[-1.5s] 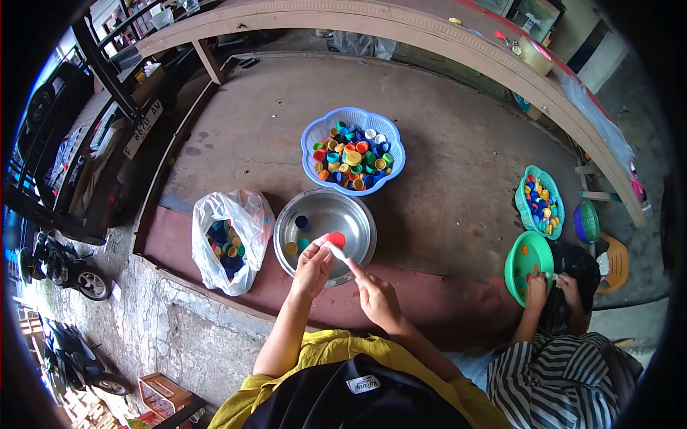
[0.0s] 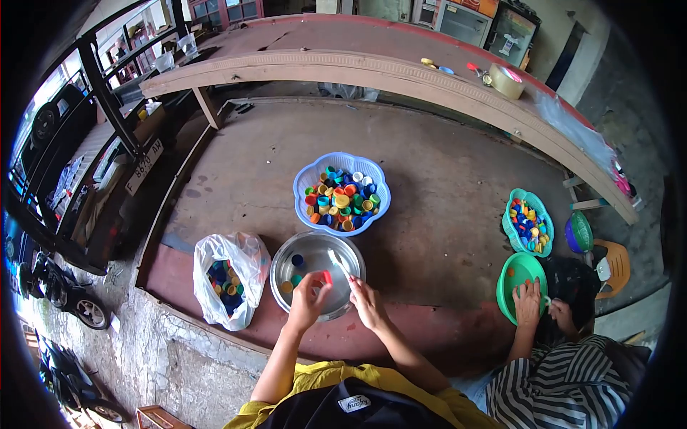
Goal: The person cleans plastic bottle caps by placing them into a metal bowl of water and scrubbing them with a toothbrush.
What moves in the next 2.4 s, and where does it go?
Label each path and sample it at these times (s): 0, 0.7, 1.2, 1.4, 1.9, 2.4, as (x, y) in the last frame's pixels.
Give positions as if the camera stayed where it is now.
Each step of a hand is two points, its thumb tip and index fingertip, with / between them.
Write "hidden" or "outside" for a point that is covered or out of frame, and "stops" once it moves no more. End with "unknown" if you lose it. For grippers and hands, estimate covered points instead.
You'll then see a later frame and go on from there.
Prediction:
white toothbrush: (342, 268) (340, 292) (338, 289) (333, 291) stops
left hand: (330, 287)/(325, 276) (317, 281)/(330, 278) (316, 285)/(330, 279) (309, 281)/(328, 280) (312, 280)/(331, 280) (317, 280)/(336, 282)
right hand: (351, 284)/(345, 275) (349, 308)/(343, 289) (353, 309)/(345, 287) (351, 313)/(339, 292) stops

